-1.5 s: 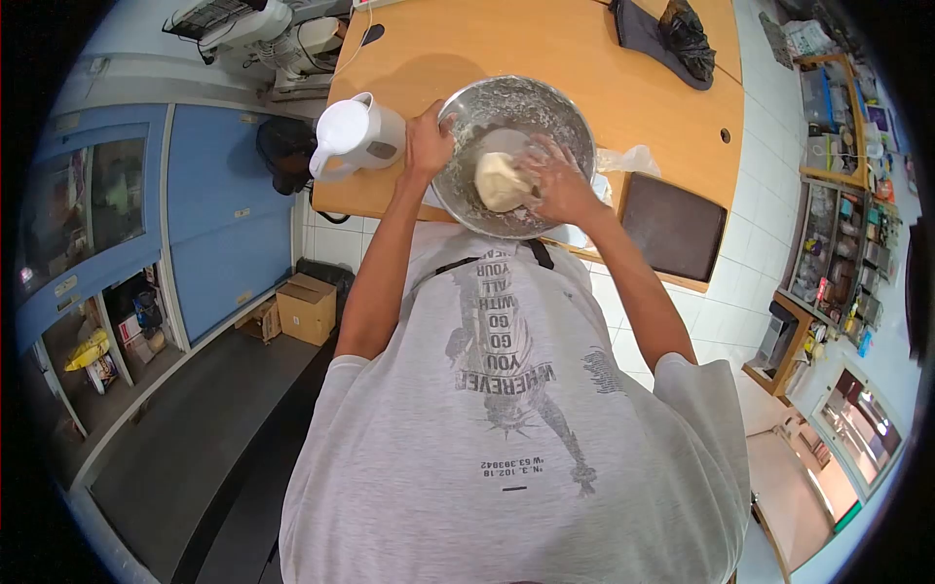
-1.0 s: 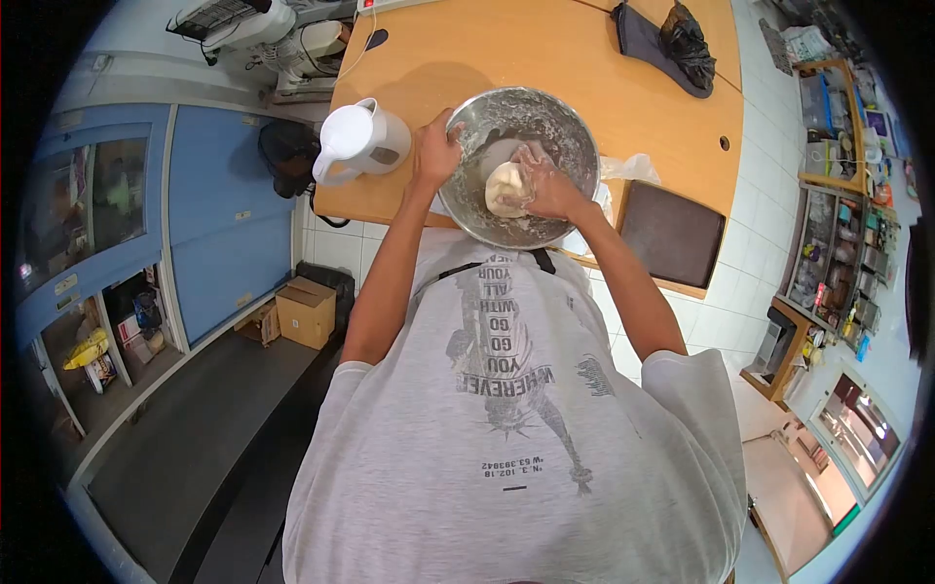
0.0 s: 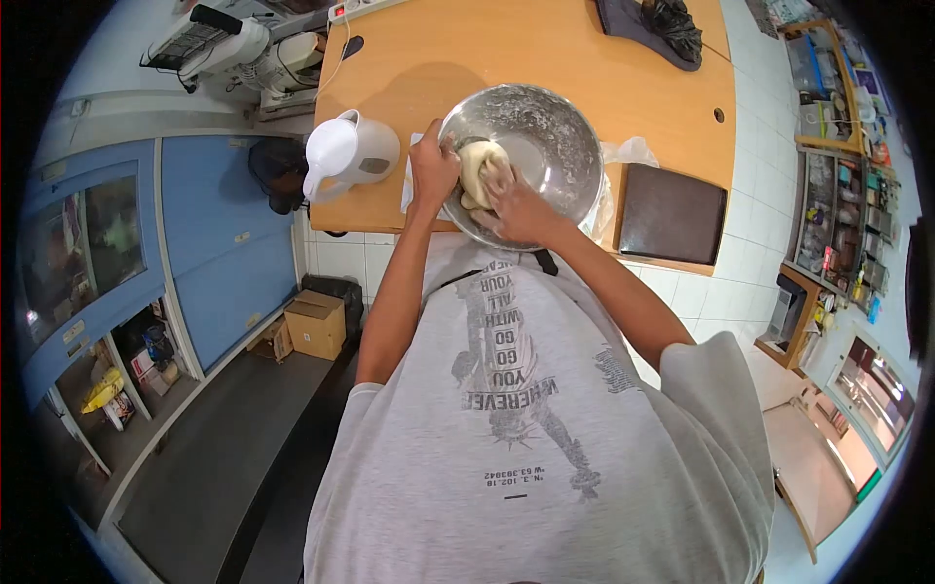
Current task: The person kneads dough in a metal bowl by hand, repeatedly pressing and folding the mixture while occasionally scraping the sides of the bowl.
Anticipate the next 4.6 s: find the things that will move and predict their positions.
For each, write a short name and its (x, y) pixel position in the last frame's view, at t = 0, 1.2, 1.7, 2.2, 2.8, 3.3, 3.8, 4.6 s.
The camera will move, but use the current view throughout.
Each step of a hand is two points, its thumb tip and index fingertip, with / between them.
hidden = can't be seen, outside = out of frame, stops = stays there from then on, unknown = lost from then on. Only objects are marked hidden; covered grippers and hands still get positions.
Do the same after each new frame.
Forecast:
ball of dough: (484, 172) (494, 177) (498, 187) (494, 177) stops
right hand: (488, 209)/(475, 175) (489, 131)/(508, 126) (481, 173)/(505, 147) (481, 147)/(503, 129) (490, 188)/(510, 146) (467, 177)/(480, 139) (481, 130)/(511, 123) (470, 141)/(489, 126)

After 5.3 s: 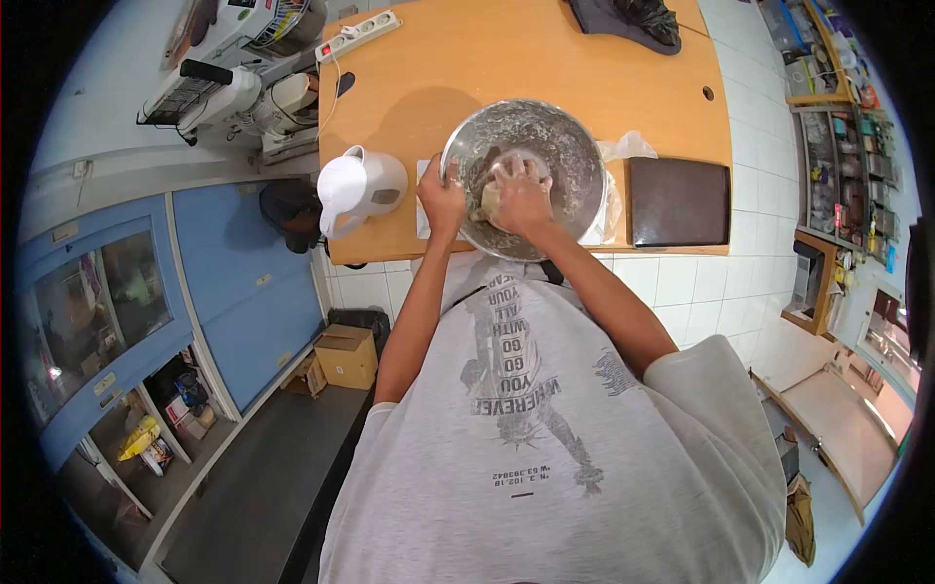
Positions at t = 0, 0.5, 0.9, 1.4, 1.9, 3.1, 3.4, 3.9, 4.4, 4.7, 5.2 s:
ball of dough: (505, 201) (506, 192) (499, 207) (508, 210) (490, 164) (506, 172) (505, 158) (504, 190) (519, 190) (519, 191) (509, 189)
right hand: (485, 214)/(498, 164) (471, 171)/(498, 153) (490, 216)/(483, 185) (502, 224)/(497, 185) (489, 176)/(490, 147) (481, 193)/(513, 132) (486, 173)/(513, 123) (508, 219)/(497, 159) (488, 188)/(518, 141) (498, 175)/(514, 140) (507, 195)/(511, 157)

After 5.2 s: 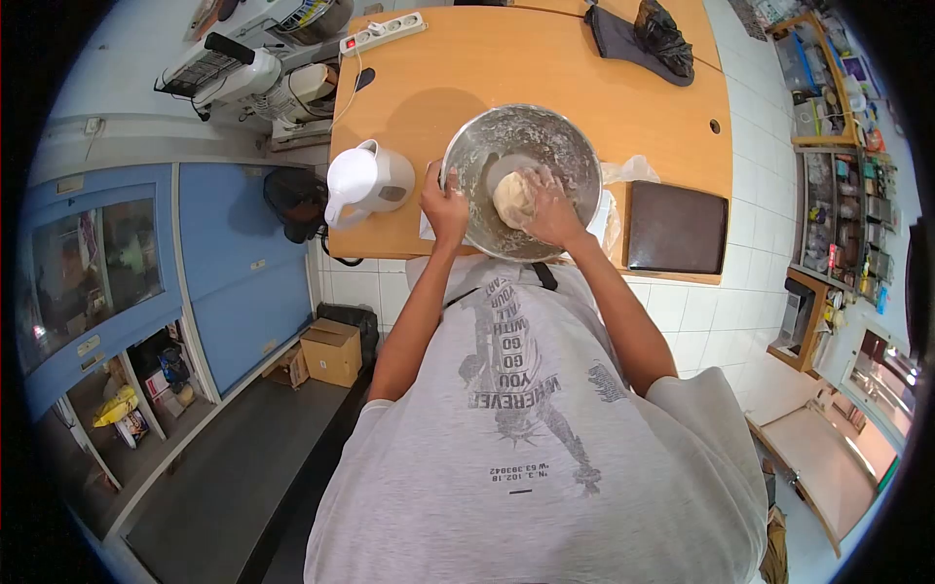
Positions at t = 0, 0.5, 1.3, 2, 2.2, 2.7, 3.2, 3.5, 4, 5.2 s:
ball of dough: (516, 199) (508, 184) (485, 199) (498, 197) (499, 206) (496, 184) (504, 201) (538, 176) (531, 190) (530, 186)
left hand: (453, 165)/(451, 156) (452, 166)/(450, 156) (452, 165)/(448, 162) (448, 165)/(445, 158) (448, 164)/(446, 158) (446, 166)/(443, 158) (448, 162)/(444, 155) (451, 152)/(449, 140) (459, 183)/(449, 163) (469, 150)/(470, 129)
right hand: (513, 204)/(521, 168) (505, 172)/(525, 144) (475, 209)/(488, 163) (489, 203)/(498, 159) (492, 241)/(486, 182) (473, 194)/(503, 149) (503, 211)/(496, 171) (532, 185)/(537, 148) (530, 215)/(513, 183) (519, 183)/(513, 165)

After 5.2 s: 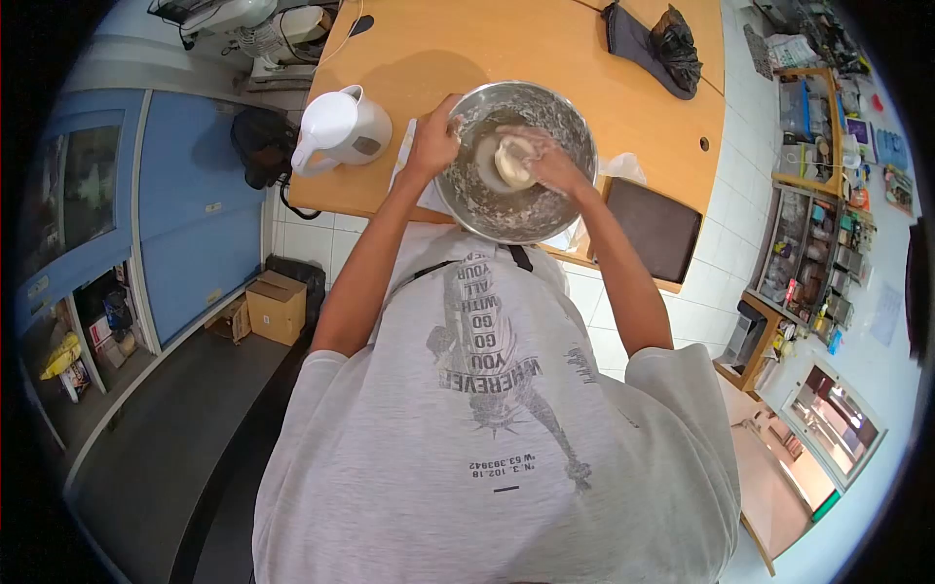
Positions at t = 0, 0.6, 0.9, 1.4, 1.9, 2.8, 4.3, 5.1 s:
ball of dough: (514, 162) (509, 191) (506, 202) (491, 191) (504, 193) (492, 183) (488, 185) (516, 196)
left hand: (460, 113)/(467, 91) (448, 129)/(455, 104) (448, 127)/(455, 106) (446, 135)/(451, 107) (451, 125)/(452, 110) (451, 126)/(456, 110) (458, 119)/(461, 105) (462, 111)/(463, 97)
right hand: (504, 156)/(500, 137) (514, 210)/(498, 169) (507, 225)/(489, 174) (487, 208)/(481, 162) (504, 209)/(500, 158) (480, 201)/(488, 156) (475, 203)/(489, 156) (512, 216)/(504, 170)

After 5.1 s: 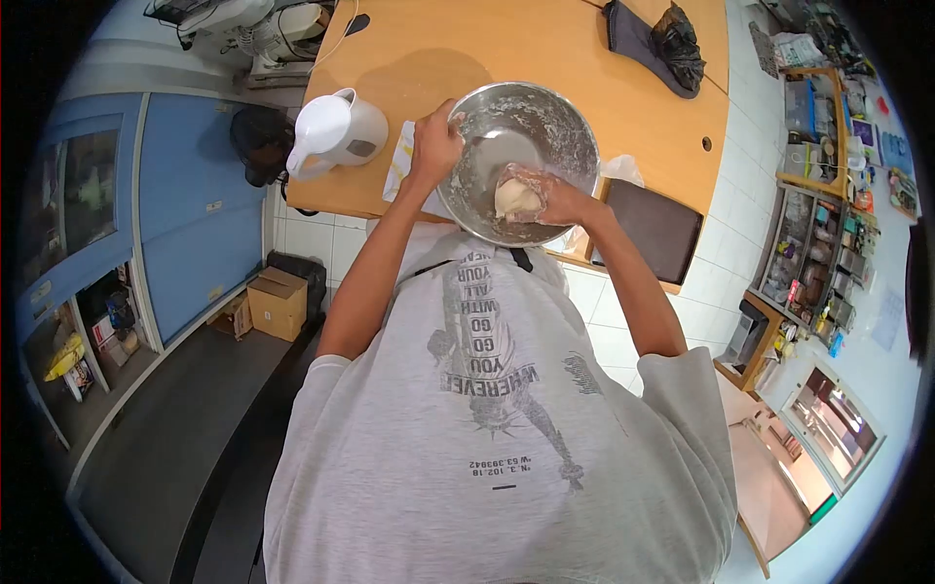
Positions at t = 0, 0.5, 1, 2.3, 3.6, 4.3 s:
ball of dough: (516, 199) (492, 176) (496, 205) (488, 187) (485, 182) (496, 188)
left hand: (461, 112)/(462, 98) (462, 116)/(465, 104) (461, 116)/(462, 100) (466, 110)/(472, 96) (471, 126)/(466, 105) (473, 127)/(465, 113)
right hand: (511, 218)/(503, 171) (483, 189)/(492, 149) (490, 218)/(485, 186) (468, 175)/(475, 148) (478, 165)/(486, 142) (495, 187)/(494, 153)

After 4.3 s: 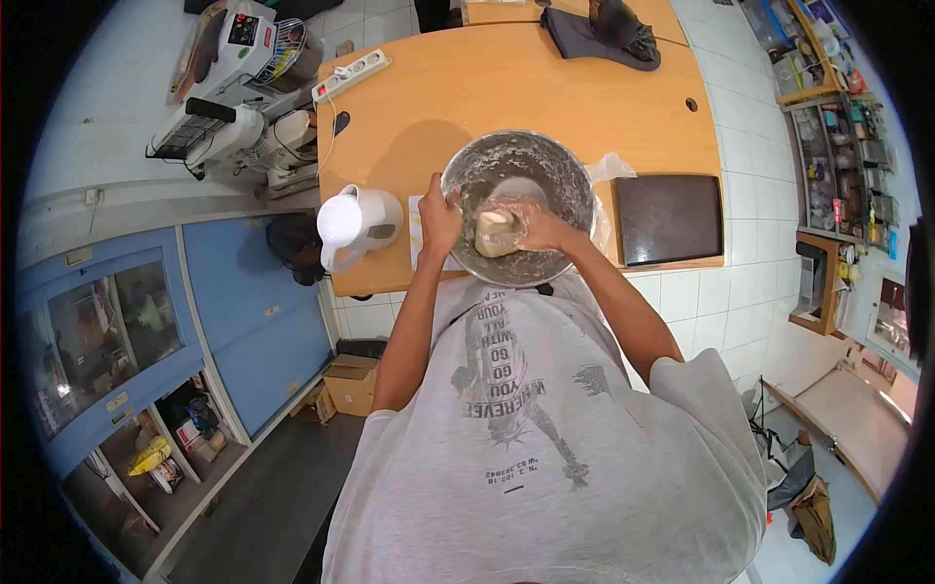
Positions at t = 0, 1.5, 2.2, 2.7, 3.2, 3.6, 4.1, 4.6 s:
right hand: (495, 231)/(485, 202) (571, 149)/(504, 153) (476, 226)/(481, 194) (483, 212)/(492, 187) (489, 236)/(491, 196) (489, 251)/(476, 211) (470, 240)/(481, 212) (473, 200)/(491, 191)

